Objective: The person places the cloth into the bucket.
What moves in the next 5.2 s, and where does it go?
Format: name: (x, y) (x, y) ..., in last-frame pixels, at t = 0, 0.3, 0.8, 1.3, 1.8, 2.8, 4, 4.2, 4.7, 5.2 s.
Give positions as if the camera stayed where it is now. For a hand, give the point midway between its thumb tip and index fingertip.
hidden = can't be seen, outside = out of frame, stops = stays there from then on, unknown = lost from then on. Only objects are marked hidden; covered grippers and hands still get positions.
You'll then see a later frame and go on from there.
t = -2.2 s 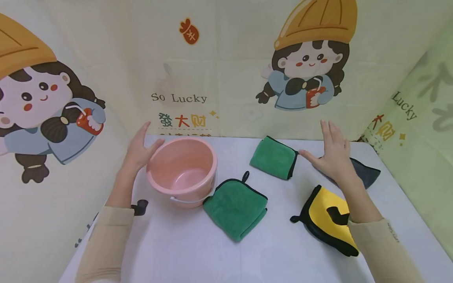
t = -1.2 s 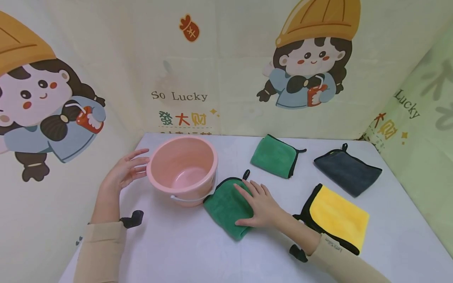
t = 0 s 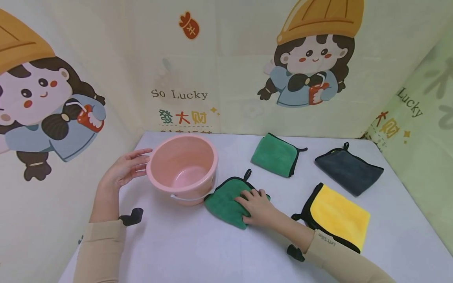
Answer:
green cloth with black trim: (233, 202) (232, 200) (235, 196) (244, 187) (234, 166) (191, 149) (174, 162) (175, 165) (178, 170) (180, 176)
right hand: (238, 210) (239, 207) (245, 201) (255, 189) (247, 166) (201, 148) (175, 165) (175, 167) (175, 169) (178, 174)

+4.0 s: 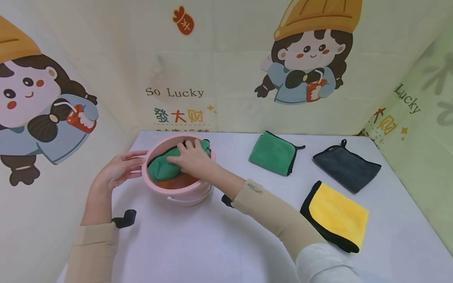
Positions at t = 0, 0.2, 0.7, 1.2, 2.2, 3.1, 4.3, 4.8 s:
green cloth with black trim: (170, 163) (170, 165) (175, 171) (176, 177) (186, 176) stops
right hand: (171, 166) (171, 167) (171, 169) (174, 174) (209, 135) (269, 151) (275, 155) (277, 152)

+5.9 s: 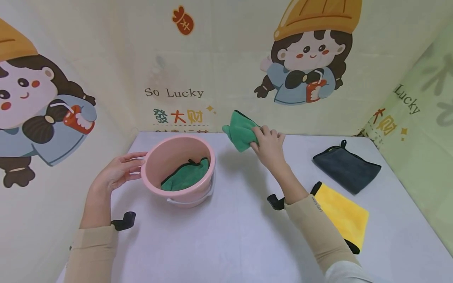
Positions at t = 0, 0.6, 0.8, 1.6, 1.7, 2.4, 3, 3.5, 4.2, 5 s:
green cloth with black trim: (245, 132) (200, 139) (189, 145) (171, 167) (170, 167) (171, 170) (173, 171) (179, 171) stops
right hand: (252, 135) (208, 143) (197, 148) (173, 166) (172, 167) (177, 168) (179, 175) (185, 163) (271, 163) (332, 207)

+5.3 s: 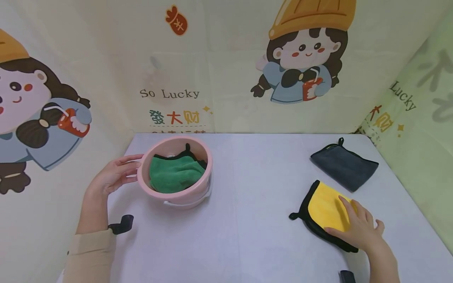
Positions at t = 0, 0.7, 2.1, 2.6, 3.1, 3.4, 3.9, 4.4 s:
yellow cloth with black trim: (331, 213) (332, 213) (324, 189) (293, 164) (257, 146) (234, 142) (200, 143) (173, 156)
right hand: (335, 214) (336, 223) (340, 200) (308, 171) (271, 151) (249, 145) (215, 143) (186, 157)

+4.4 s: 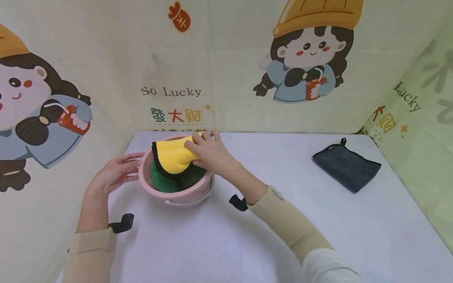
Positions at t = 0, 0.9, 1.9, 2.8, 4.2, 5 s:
yellow cloth with black trim: (176, 156) (169, 166) (172, 169) (177, 168) stops
right hand: (188, 156) (175, 169) (180, 172) (253, 135) (350, 165) (349, 169)

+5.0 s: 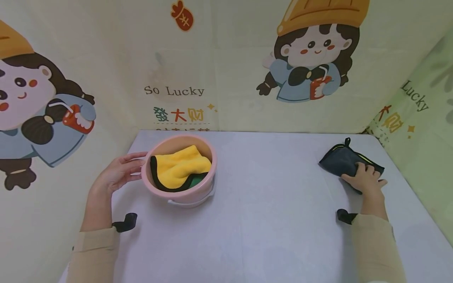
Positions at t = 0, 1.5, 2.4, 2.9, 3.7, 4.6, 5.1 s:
dark gray cloth: (348, 163) (335, 148) (271, 126) (220, 134) (177, 161) (173, 166) (174, 167)
right hand: (353, 170) (351, 154) (287, 128) (235, 136) (186, 159) (175, 164) (180, 168)

